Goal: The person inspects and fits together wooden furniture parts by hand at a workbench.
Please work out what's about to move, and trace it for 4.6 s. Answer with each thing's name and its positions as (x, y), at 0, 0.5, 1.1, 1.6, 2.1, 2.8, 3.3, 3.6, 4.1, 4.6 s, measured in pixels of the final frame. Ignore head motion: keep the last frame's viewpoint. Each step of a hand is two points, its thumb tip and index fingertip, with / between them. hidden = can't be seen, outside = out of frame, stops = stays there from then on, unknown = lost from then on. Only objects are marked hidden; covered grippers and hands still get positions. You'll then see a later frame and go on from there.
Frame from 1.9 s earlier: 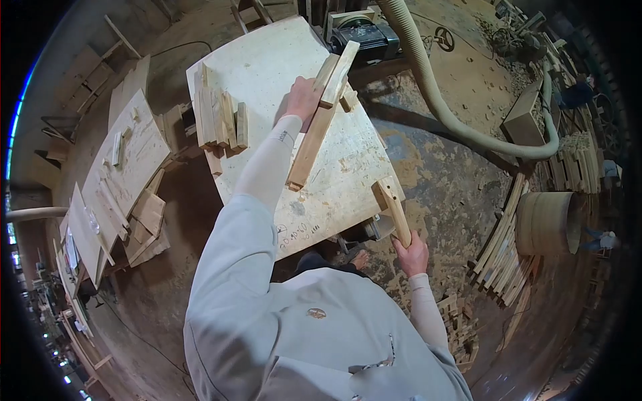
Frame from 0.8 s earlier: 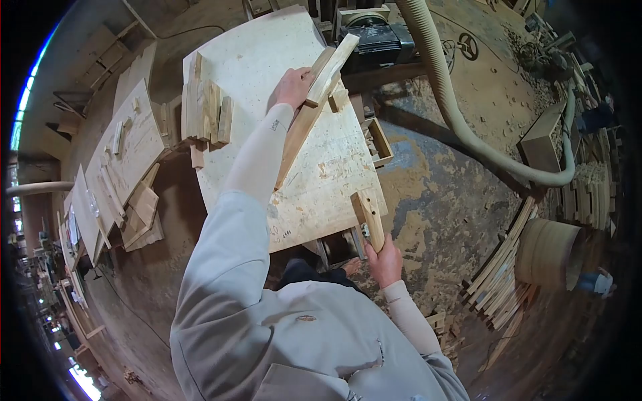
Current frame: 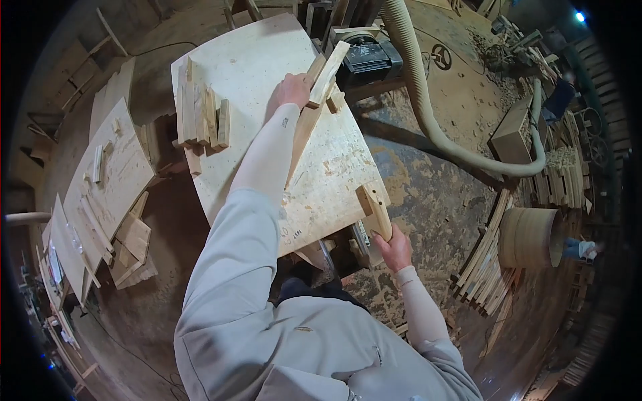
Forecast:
short wooden block: (314, 70) (319, 94) (322, 99) (325, 88) (313, 63) (315, 68) (328, 93) (323, 92) (328, 80) (313, 63)
plywood sliding table with wooden fence and handle: (281, 136) (285, 169) (285, 166) (297, 166) (286, 131) (281, 133) (291, 165) (293, 164) (293, 156) (283, 131)
left hand: (310, 80)/(306, 76) (311, 111)/(311, 102) (316, 109)/(311, 105) (320, 95)/(314, 93) (309, 67)/(303, 69) (314, 73)/(311, 71) (320, 101)/(316, 92) (316, 97)/(313, 97) (322, 84)/(318, 84) (315, 63)/(310, 65)
right hand: (374, 233)/(384, 229) (384, 263)/(395, 262) (383, 264)/(392, 259) (383, 264)/(392, 258) (371, 233)/(382, 231) (373, 234)/(383, 230) (384, 262)/(394, 256) (383, 263)/(394, 259) (381, 259)/(391, 256) (373, 231)/(382, 229)

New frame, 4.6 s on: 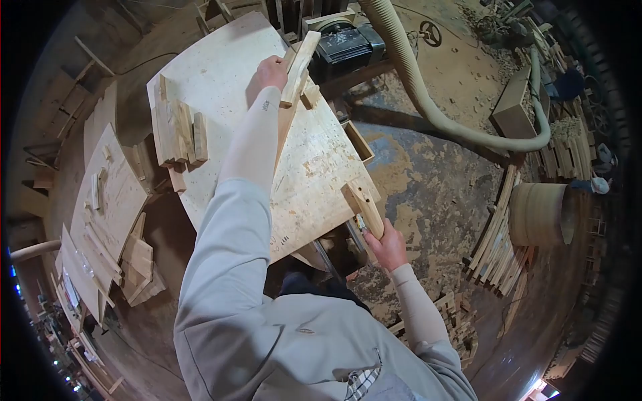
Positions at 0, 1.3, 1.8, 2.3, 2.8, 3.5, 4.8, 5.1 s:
short wooden block: (287, 62) (304, 91) (306, 79) (292, 56) (293, 59) (369, 127) (539, 239) hidden
plywood sliding table with wooden fence and handle: (263, 138) (281, 175) (282, 167) (262, 135) (256, 139) (300, 172) (318, 204) (318, 204)
left hand: (288, 61)/(284, 64) (301, 93)/(296, 96) (303, 81)/(298, 84) (289, 58)/(285, 62) (293, 60)/(290, 62) (363, 131)/(364, 119) (424, 252)/(423, 239) (423, 252)/(421, 239)
right hand: (366, 232)/(377, 228) (382, 264)/(392, 256) (381, 264)/(391, 258) (366, 236)/(378, 232) (366, 237)/(378, 231) (386, 242)/(397, 228) (528, 258)/(532, 257) (545, 244)/(546, 237)

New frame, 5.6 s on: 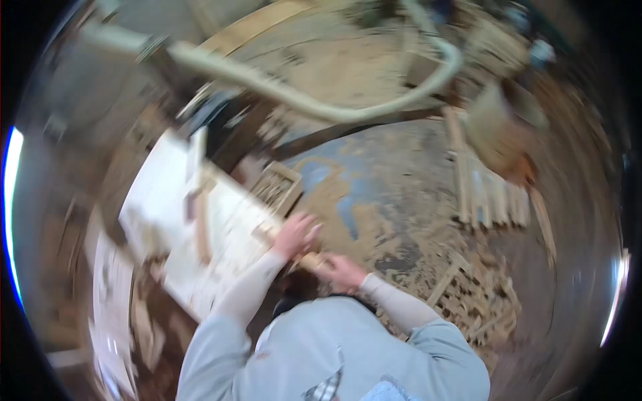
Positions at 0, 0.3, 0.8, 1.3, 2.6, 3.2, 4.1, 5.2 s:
short wooden block: (161, 225) (161, 225) (182, 225) (206, 181) (211, 161) (195, 147) (199, 149) (205, 151)
plywood sliding table with wooden fence and handle: (197, 227) (196, 236) (191, 235) (190, 232) (200, 222) (173, 197) (184, 209) (192, 209)
left hand: (321, 228)/(318, 219) (291, 231)/(288, 221) (175, 234)/(167, 224) (186, 186)/(185, 181) (200, 166)/(199, 166) (181, 148)/(181, 148) (187, 157)/(185, 155) (192, 155)/(193, 157)
right hand: (318, 269)/(320, 257) (316, 278)/(321, 263) (318, 275)/(328, 264) (319, 271)/(330, 259) (305, 262)/(316, 254) (259, 228)/(270, 221) (276, 240)/(286, 230) (288, 251)/(299, 243)

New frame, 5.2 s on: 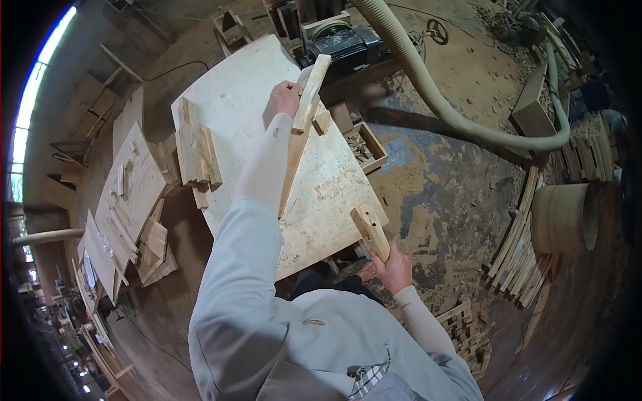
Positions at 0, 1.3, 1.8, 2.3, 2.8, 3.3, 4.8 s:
short wooden block: (303, 82) (282, 75) (297, 86) (302, 75) (297, 68) (288, 59) hidden
short wooden block: (211, 154) (211, 154) (211, 154) (211, 154) (211, 154) (211, 154) (216, 174)
plywood sliding table with wooden fence and handle: (281, 158) (265, 151) (273, 156) (274, 152) (269, 145) (258, 127) (281, 190)
left hand: (297, 86)/(295, 88) (285, 76)/(281, 72) (292, 87)/(290, 91) (298, 77)/(295, 80) (294, 70)/(292, 73) (287, 57)/(284, 62) (239, 201)/(230, 186)
right hand: (373, 254)/(385, 249) (363, 238)/(376, 235) (368, 248)/(380, 242) (370, 249)/(383, 247) (366, 238)/(377, 235) (351, 214)/(364, 212) (385, 279)/(397, 277)

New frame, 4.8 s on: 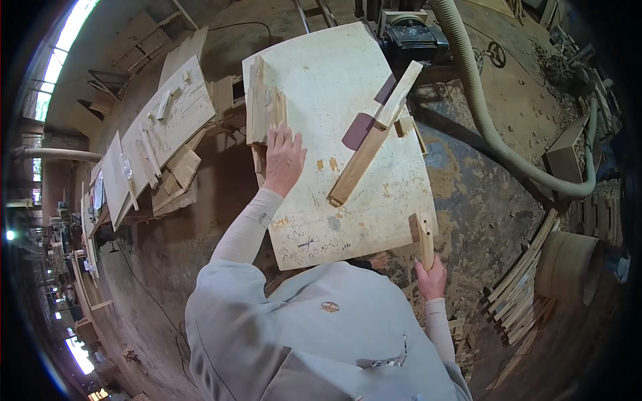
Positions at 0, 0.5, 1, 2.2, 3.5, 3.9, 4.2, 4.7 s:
short wooden block: (281, 118) (292, 112) (365, 88) (376, 80) (366, 52) (368, 61) (370, 78) (377, 68)
plywood sliding table with wooden fence and handle: (341, 150) (340, 149) (341, 147) (351, 142) (337, 102) (343, 122) (348, 137) (347, 127)
left hand: (301, 147)/(296, 131) (312, 144)/(311, 127) (355, 107)/(359, 87) (376, 90)/(371, 84) (363, 57)/(360, 54) (367, 76)/(366, 68) (366, 90)/(361, 87) (373, 74)/(368, 72)
right hand: (417, 260)/(426, 261) (415, 260)/(425, 262) (415, 255)/(425, 256) (413, 249)/(423, 251) (406, 201)/(418, 202) (411, 225)/(421, 225) (413, 242)/(423, 239) (412, 237)/(422, 235)

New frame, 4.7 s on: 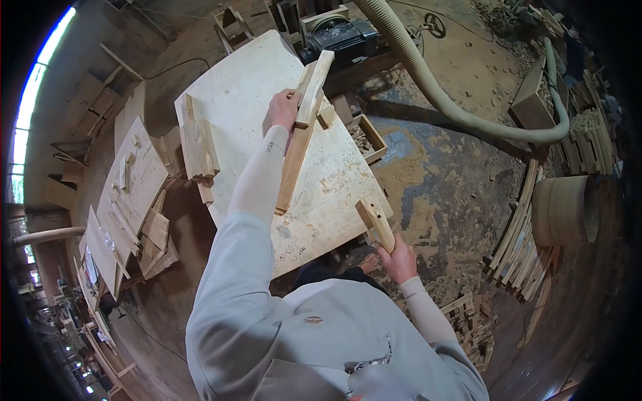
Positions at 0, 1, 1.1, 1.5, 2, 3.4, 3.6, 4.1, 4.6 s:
short wooden block: (304, 83) (284, 65) (285, 64) (293, 73) (300, 94) (284, 59) (286, 62) (298, 84) (306, 80)
plywood sliding table with wooden fence and handle: (284, 156) (263, 125) (263, 125) (272, 144) (281, 164) (263, 122) (265, 130) (279, 159) (282, 159)
left hand: (298, 93)/(294, 92) (282, 67)/(279, 68) (283, 68)/(279, 68) (289, 80)/(287, 74) (296, 101)/(292, 103) (285, 58)/(282, 60) (287, 64)/(284, 65) (295, 87)/(293, 83) (302, 85)/(299, 87)
right hand: (379, 248)/(389, 242) (358, 205)/(372, 204) (357, 206)/(371, 205) (369, 228)/(383, 226) (377, 249)/(389, 246) (355, 202)/(368, 202) (358, 210)/(372, 207) (375, 243)/(387, 238) (377, 250)/(389, 247)

